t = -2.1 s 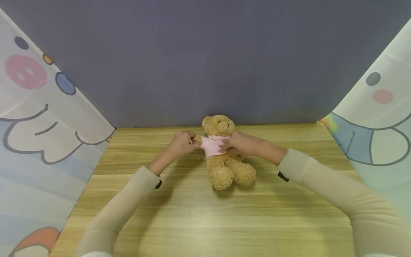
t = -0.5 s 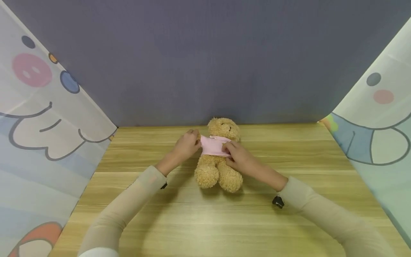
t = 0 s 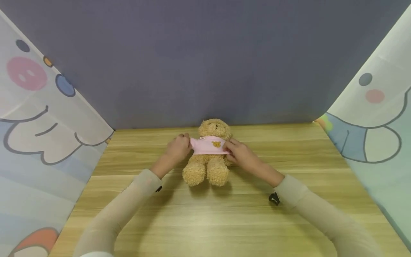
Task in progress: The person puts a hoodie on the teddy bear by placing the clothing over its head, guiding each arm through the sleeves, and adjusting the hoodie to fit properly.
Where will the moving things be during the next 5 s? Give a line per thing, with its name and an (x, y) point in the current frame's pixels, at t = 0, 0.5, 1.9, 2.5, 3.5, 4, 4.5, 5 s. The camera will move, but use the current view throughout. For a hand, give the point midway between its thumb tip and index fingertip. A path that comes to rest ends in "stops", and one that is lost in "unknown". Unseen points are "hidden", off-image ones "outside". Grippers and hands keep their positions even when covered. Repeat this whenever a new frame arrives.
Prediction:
tan teddy bear: (211, 152) (204, 151) (200, 155) (204, 154) (203, 154) (201, 155) (203, 155) (205, 155)
left hand: (187, 145) (211, 154) (208, 151) (213, 153) (208, 159) (207, 162) (203, 160) (190, 162)
right hand: (226, 156) (219, 155) (213, 140) (216, 142) (228, 142) (225, 140) (214, 153) (219, 155)

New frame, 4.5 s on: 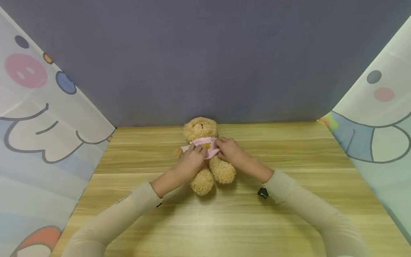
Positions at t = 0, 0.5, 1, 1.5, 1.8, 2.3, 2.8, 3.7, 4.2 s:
tan teddy bear: (205, 154) (207, 154) (197, 147) (204, 145) (203, 151) (207, 156) (211, 153) (209, 153) (213, 153)
small pink hoodie: (205, 147) (207, 147) (198, 138) (203, 136) (204, 144) (207, 153) (209, 148) (211, 149) (215, 146)
left hand: (205, 159) (192, 161) (186, 156) (189, 148) (198, 158) (200, 163) (202, 144) (200, 152) (212, 159)

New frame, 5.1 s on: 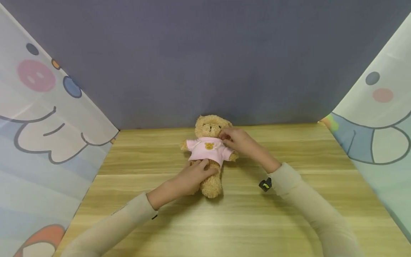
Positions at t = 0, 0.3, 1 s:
left hand: (208, 178) (205, 159) (202, 153)

